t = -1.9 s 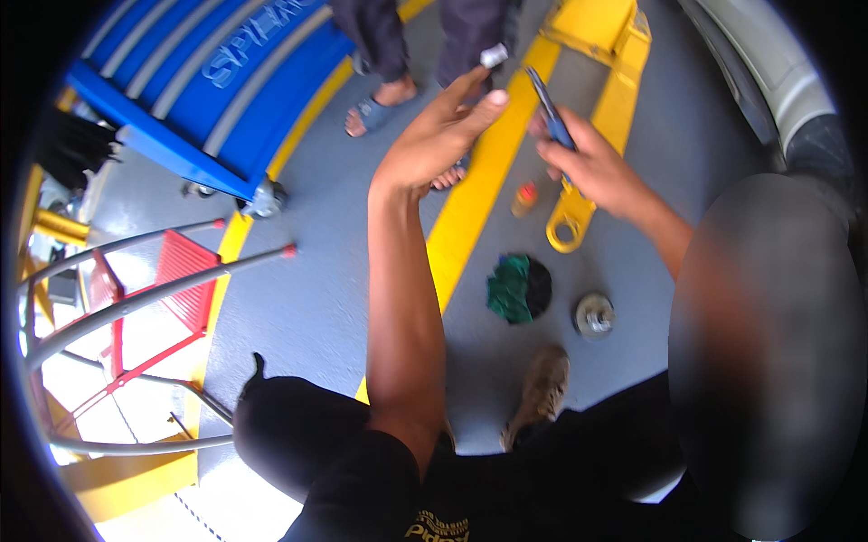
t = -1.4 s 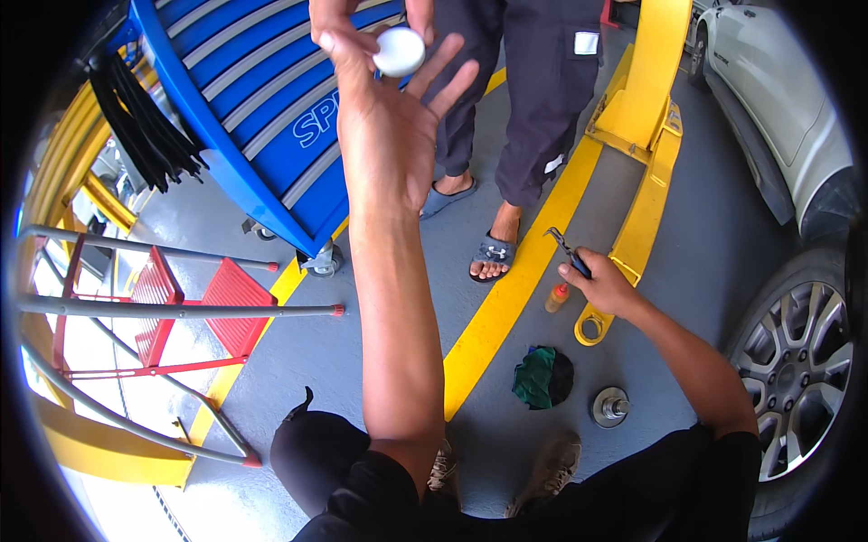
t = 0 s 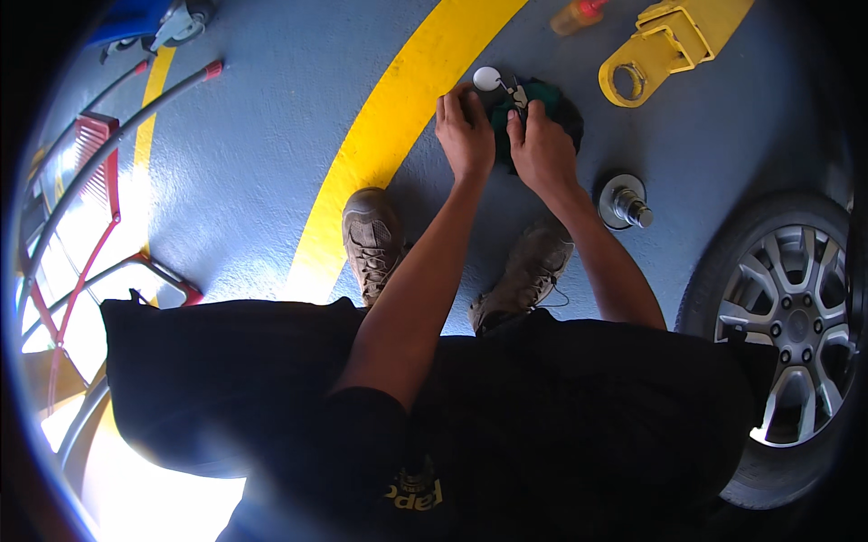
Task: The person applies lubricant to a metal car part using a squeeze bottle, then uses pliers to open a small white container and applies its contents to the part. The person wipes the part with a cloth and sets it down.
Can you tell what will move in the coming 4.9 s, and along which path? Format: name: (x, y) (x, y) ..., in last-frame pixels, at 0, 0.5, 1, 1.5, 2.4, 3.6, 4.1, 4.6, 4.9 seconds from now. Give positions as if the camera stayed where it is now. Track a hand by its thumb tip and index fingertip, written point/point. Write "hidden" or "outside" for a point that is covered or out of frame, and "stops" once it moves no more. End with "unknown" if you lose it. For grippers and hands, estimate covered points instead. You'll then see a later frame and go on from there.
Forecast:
left hand: (472, 94)/(465, 82) (483, 97)/(463, 75) (490, 95)/(475, 76) (494, 94)/(476, 74) (494, 95)/(483, 97) (470, 89)/(493, 109) outside unknown

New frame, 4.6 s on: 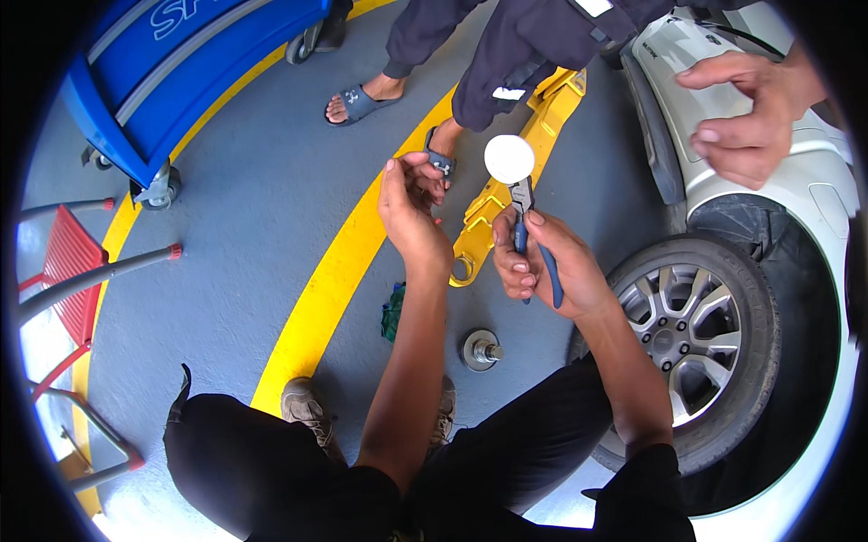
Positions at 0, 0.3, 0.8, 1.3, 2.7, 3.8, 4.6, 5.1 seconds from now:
blue-handled pliers: (526, 217) (542, 203) (539, 243) (528, 236) (467, 210) (478, 183) (488, 187) (487, 184)
small round white container: (509, 159) (497, 160) (481, 179) (475, 170) (425, 184) (435, 155) stops
left hand: (387, 162)/(422, 156) (427, 123)/(486, 130) (442, 119)/(491, 171) (433, 141)/(477, 153) (395, 157)/(427, 182) (413, 119)/(428, 135) (417, 117)/(448, 146) (413, 119)/(454, 155)
right hand: (532, 209)/(507, 241) (521, 216)/(532, 226) (517, 235)/(521, 217) (506, 232)/(509, 212) (451, 227)/(460, 199) (467, 196)/(490, 197) (477, 197)/(499, 204) (476, 192)/(499, 203)

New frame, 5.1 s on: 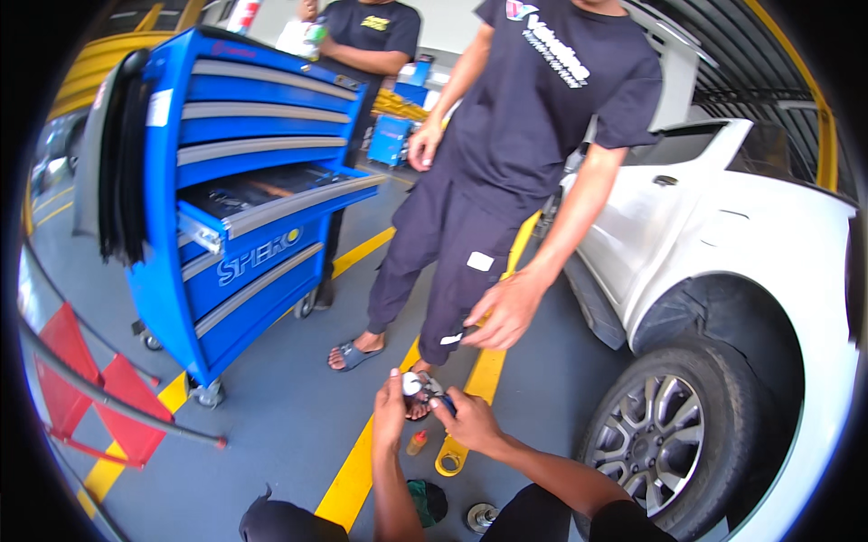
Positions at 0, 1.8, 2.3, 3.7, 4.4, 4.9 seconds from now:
blue-handled pliers: (439, 396) (423, 425) (399, 500) (406, 521) (397, 504) (393, 519)
small round white container: (411, 383) (401, 409) (387, 484) stops
left hand: (392, 368)/(418, 384) (411, 408)/(411, 417) (372, 487)/(379, 504) (401, 493)/(397, 510) (413, 506)/(406, 515) (410, 514)/(402, 521)
right hand: (433, 401)/(450, 404) (418, 436)/(418, 440) (396, 490)/(399, 510) (393, 503)/(399, 520) (393, 520)/(395, 523) outside

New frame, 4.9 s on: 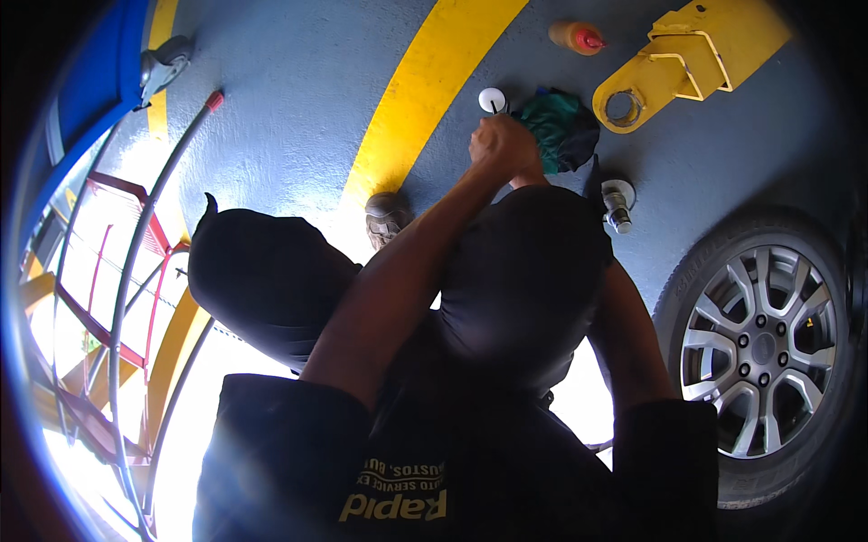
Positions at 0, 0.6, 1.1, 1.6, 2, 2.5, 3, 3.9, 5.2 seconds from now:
blue-handled pliers: (498, 115) (502, 110) (663, 110) (599, 367) hidden hidden hidden outside outside
small round white container: (492, 100) (492, 100) outside (224, 239) hidden hidden hidden hidden hidden
left hand: (518, 137)/(504, 137) (517, 116)/(508, 130) unknown
right hand: (481, 148)/(491, 144) (489, 128)/(494, 133) (520, 164)/(547, 123) (440, 358)/(642, 352) unknown

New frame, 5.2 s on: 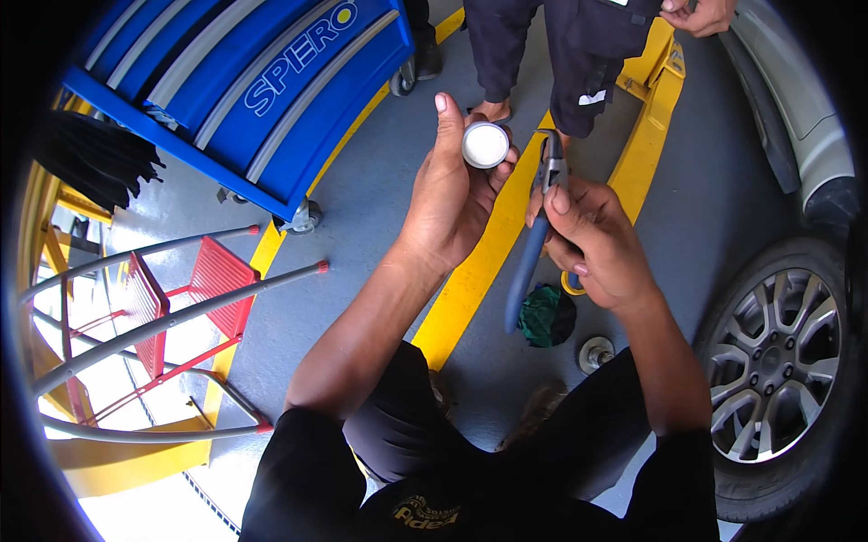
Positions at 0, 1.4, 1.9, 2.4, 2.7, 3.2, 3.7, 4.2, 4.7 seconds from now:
blue-handled pliers: (551, 196) (525, 228) (535, 214) (517, 241) (561, 212) (521, 219) (528, 233) (523, 216) (538, 191)
small round white container: (486, 145) (519, 182) (518, 177) (512, 188) (502, 172) (523, 182) (490, 182) (516, 180) (434, 54)
left hand: (434, 96)/(502, 119) (470, 117)/(514, 166) (458, 106)/(522, 163) (444, 123)/(511, 189) (425, 103)/(512, 163) (454, 122)/(522, 170) (415, 113)/(502, 182) (438, 113)/(524, 158) (416, 39)/(439, 45)
right hand: (554, 185)/(541, 221) (514, 264)/(518, 238) (521, 232)/(543, 212) (508, 260)/(523, 272) (547, 226)/(539, 238) (505, 232)/(523, 206) (517, 254)/(513, 263) (504, 231)/(519, 218) (516, 195)/(535, 191)

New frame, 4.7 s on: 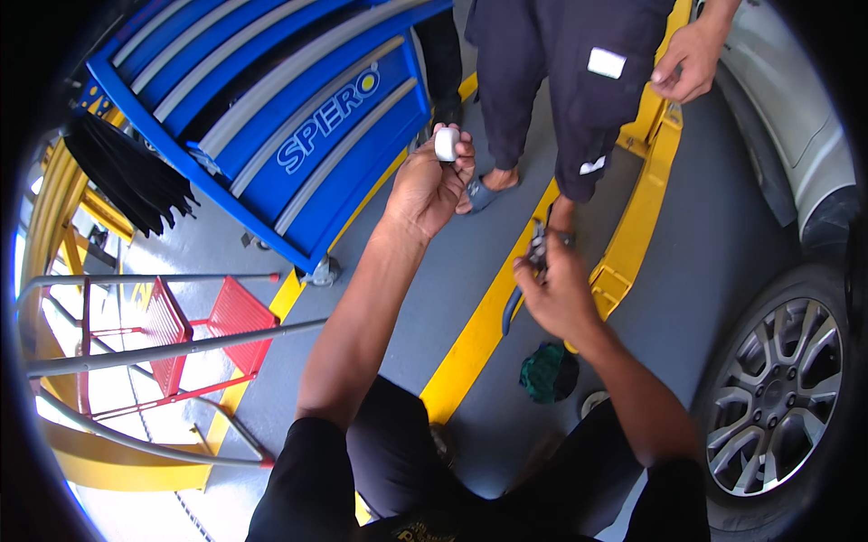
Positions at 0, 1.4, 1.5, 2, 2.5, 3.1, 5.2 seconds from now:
blue-handled pliers: (536, 257) (560, 236) (569, 230) outside outside outside hidden
small round white container: (446, 144) outside outside hidden hidden hidden hidden
left hand: (432, 120)/(452, 126) (518, 227)/(510, 228) (538, 240)/(535, 250) outside/(271, 6) (300, 51)/(292, 52) outside (491, 219)/(497, 221)
right hand: (516, 262)/(533, 258) (565, 210)/(549, 227) (579, 203)/(559, 213) (569, 206)/(561, 205) (545, 234)/(549, 220) (502, 244)/(509, 226) (624, 364)/(623, 352)

